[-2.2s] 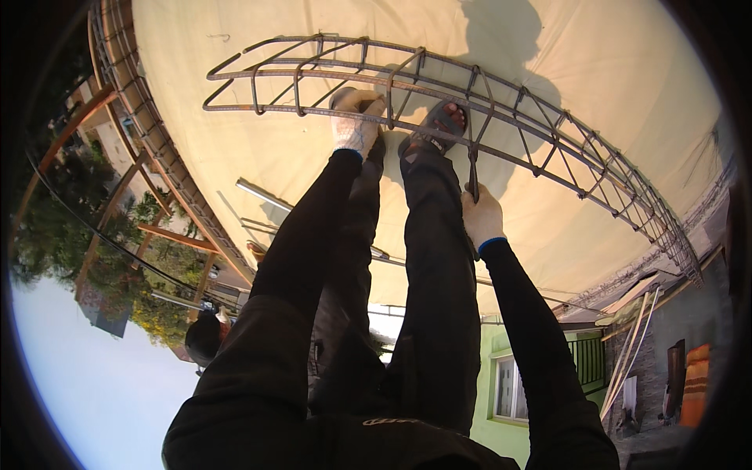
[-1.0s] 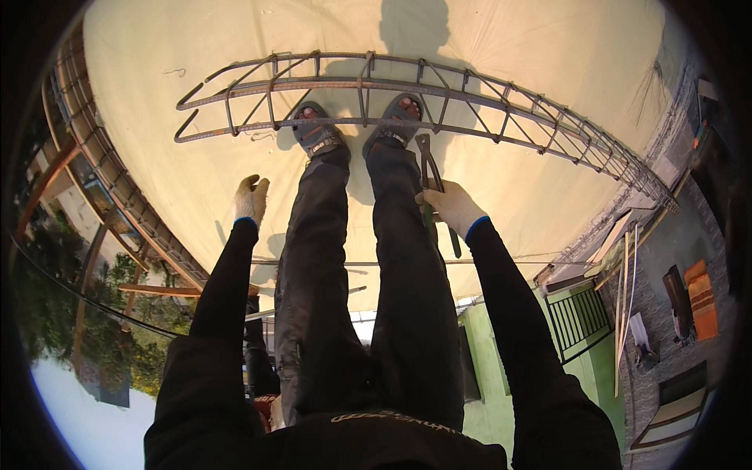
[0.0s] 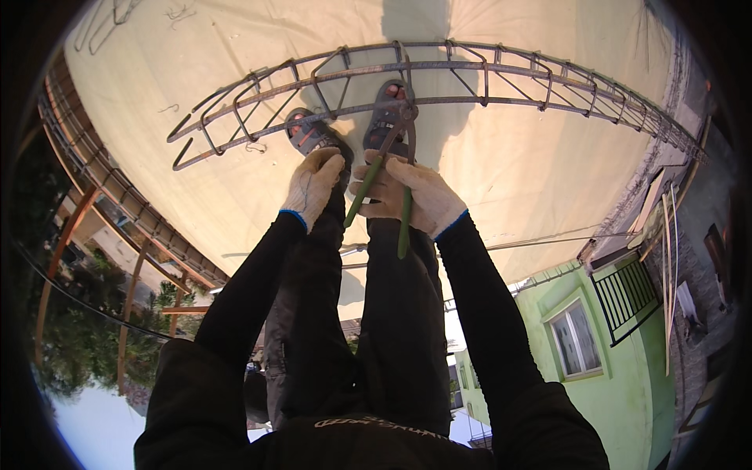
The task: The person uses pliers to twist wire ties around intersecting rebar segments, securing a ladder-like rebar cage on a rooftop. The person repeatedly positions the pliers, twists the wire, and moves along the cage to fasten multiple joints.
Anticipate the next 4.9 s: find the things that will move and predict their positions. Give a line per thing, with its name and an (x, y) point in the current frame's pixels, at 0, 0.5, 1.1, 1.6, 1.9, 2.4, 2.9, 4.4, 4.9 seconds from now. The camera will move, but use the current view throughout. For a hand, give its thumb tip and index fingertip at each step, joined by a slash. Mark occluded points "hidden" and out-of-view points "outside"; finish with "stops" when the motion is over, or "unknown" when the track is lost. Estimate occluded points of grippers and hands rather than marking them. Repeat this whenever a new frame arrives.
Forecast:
green-handled pliers: (392, 167) (387, 167) (381, 164) (374, 153) (392, 165) (405, 162) (404, 157) (385, 148) (393, 157)
left hand: (337, 158)/(338, 154) (344, 154)/(342, 146) (337, 152)/(338, 148) (374, 233)/(331, 184) (409, 233)/(368, 210) (395, 221)/(430, 214) (444, 228)/(406, 205) (376, 178)/(383, 170) (403, 182)/(386, 164)
right hand: (395, 155)/(367, 156) (388, 156)/(364, 156) (383, 151)/(358, 152) (374, 146)/(354, 150) (385, 158)/(374, 167) (405, 130)/(385, 142) (384, 145)/(390, 159) (369, 128)/(370, 138) (373, 137)/(373, 150)

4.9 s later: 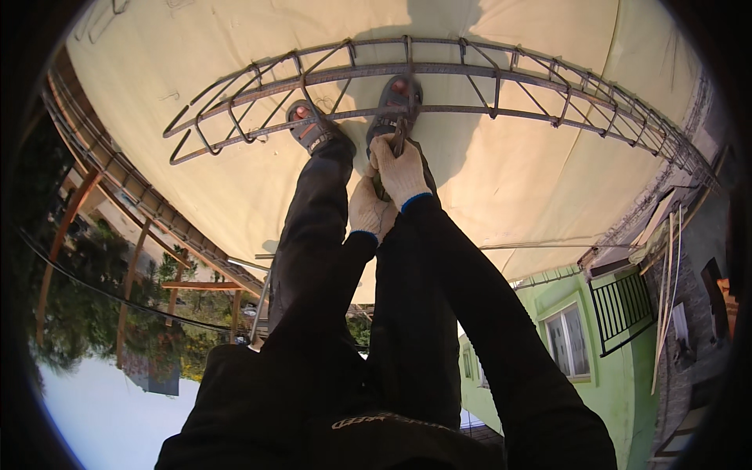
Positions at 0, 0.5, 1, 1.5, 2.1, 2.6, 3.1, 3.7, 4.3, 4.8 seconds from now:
green-handled pliers: (394, 159) (390, 159) (363, 138) (352, 129) (378, 218) (375, 213) (374, 222) (361, 214) (385, 211) (375, 192)
long rebar cage: (464, 74) (464, 74) (464, 74) (464, 74) (464, 74) (464, 74) (464, 74) (464, 74) (464, 74) (530, 84)
short piece of tie wire: hidden hidden hidden (407, 110) hidden hidden (417, 125) (469, 148) (505, 166) hidden
left hand: (402, 186)/(387, 165) (398, 208)/(391, 197) (351, 189)/(351, 189) (321, 119)/(342, 151) (332, 284)/(358, 286) (344, 315)/(352, 319) (338, 311)/(357, 311) (334, 310)/(350, 307) (344, 281)/(355, 281) (343, 244)/(346, 248)
right hand: (374, 138)/(374, 151) (371, 141)/(373, 151) (345, 119)/(349, 141) (395, 110)/(398, 104) (389, 110)/(392, 97) (409, 108)/(397, 113) (419, 129)/(420, 141) (434, 110)/(445, 123) (496, 189)/(502, 208) (548, 84)/(532, 94)

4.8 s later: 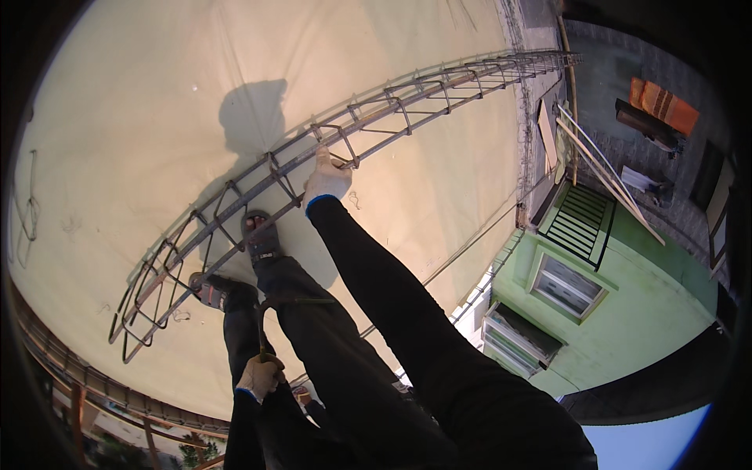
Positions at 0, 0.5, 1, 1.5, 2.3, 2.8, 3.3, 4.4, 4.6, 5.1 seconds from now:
green-handled pliers: (274, 315) (267, 308) (255, 310) (251, 311) (225, 322) (106, 423) (110, 298) (73, 296) (123, 315) (165, 321)
long rebar cage: (327, 150) (309, 125) (261, 125) (260, 145) (271, 143) (277, 131) (276, 136) (218, 131) (195, 125) (195, 125)
left hand: (276, 366)/(281, 368) (272, 361)/(277, 360) (267, 355)/(270, 353) (271, 354)/(275, 352) (253, 380)/(253, 373) (137, 371)/(134, 363) (152, 322)/(144, 314) (117, 331)/(110, 330) (154, 380)/(174, 394) (168, 348)/(208, 354)
right hand: (334, 142)/(330, 159) (315, 108)/(307, 123) (262, 59)/(262, 61) (292, 124)/(305, 118) (321, 158)/(316, 165) (320, 156)/(317, 163) (319, 147)/(315, 155) (255, 56)/(265, 63) (185, 93)/(204, 59) (177, 338)/(184, 336)

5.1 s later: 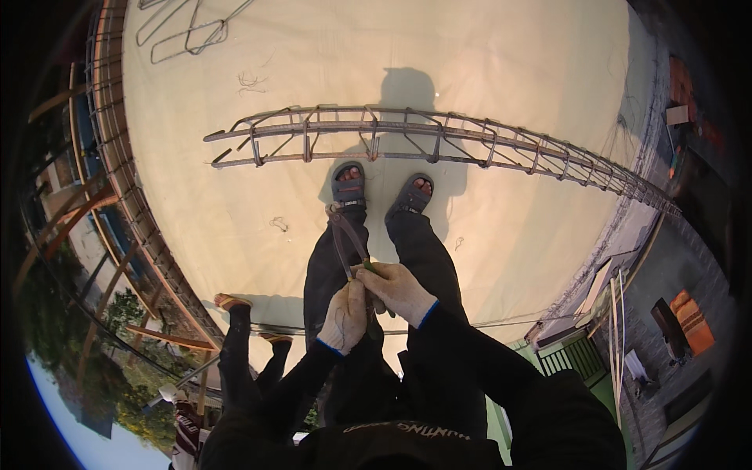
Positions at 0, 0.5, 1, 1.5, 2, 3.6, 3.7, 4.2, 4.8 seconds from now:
green-handled pliers: (356, 256) (437, 236) (431, 231) (420, 209) (410, 195) (397, 199) stops
left hand: (355, 278)/(372, 296) (377, 223)/(356, 211) (353, 171)/(316, 150) (410, 195)/(411, 196) (418, 188)/(387, 164) (367, 203)/(364, 210) (367, 205)/(365, 210) (380, 227)/(370, 222) (398, 243)/(383, 227)
right hand: (365, 275)/(355, 273) (439, 261)/(427, 242) (434, 246)/(429, 222) (428, 227)/(413, 199) (391, 189)/(377, 175) (396, 212)/(392, 191) (396, 213)/(392, 191) (390, 208)/(384, 197) (388, 207)/(391, 201)

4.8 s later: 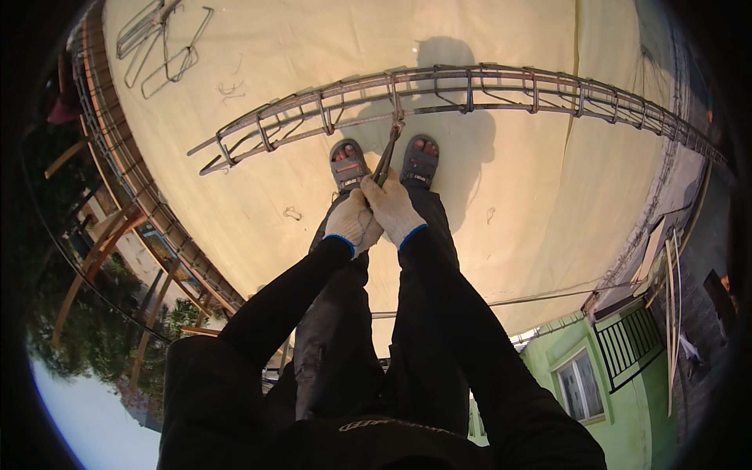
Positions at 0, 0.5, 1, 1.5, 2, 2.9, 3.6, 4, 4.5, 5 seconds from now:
green-handled pliers: (382, 173) (399, 178) (401, 179) (407, 175) (429, 180) (418, 176) (415, 177) (410, 179) (395, 178) (409, 170)
left hand: (386, 217)/(373, 201) (397, 223)/(418, 219) (411, 214)/(425, 209) (432, 224)/(436, 223) (451, 222)/(443, 210) (428, 221)/(434, 214) (446, 223)/(422, 212) (436, 224)/(421, 215) (382, 212)/(385, 222) (400, 197)/(401, 205)
right hand: (363, 179)/(374, 172) (382, 153)/(370, 163) (388, 149)/(386, 161) (387, 155)/(412, 154) (403, 159)/(406, 175) (404, 165)/(402, 178) (399, 165)/(399, 175) (403, 178)/(397, 172) (418, 183)/(403, 172) (415, 157)/(403, 155)

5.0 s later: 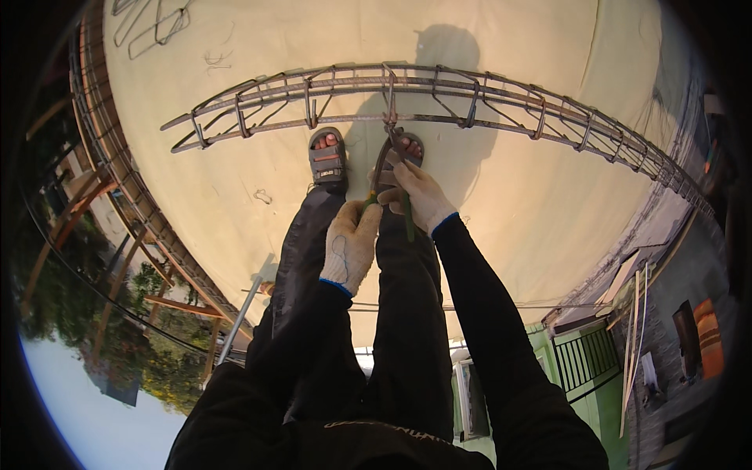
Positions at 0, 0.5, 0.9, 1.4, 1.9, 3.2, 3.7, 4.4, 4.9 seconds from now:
green-handled pliers: (391, 176) (386, 177) (388, 179) (401, 188) (423, 174) (388, 173) (517, 286) (409, 225) (408, 156)
left hand: (377, 207)/(377, 214) (386, 208)/(383, 212) (381, 206)/(388, 220) (348, 129)/(331, 78) (337, 99)/(349, 72) (342, 105)/(349, 77) (347, 104)/(352, 69) (376, 105)/(367, 103) (369, 112)/(350, 105)
right hand: (400, 163)/(387, 157) (393, 159)/(374, 155) (403, 152)/(369, 153) (380, 158)/(391, 173) (406, 165)/(418, 172) (378, 166)/(396, 176) (503, 282)/(501, 275) (404, 223)/(396, 204) (388, 142)/(397, 141)

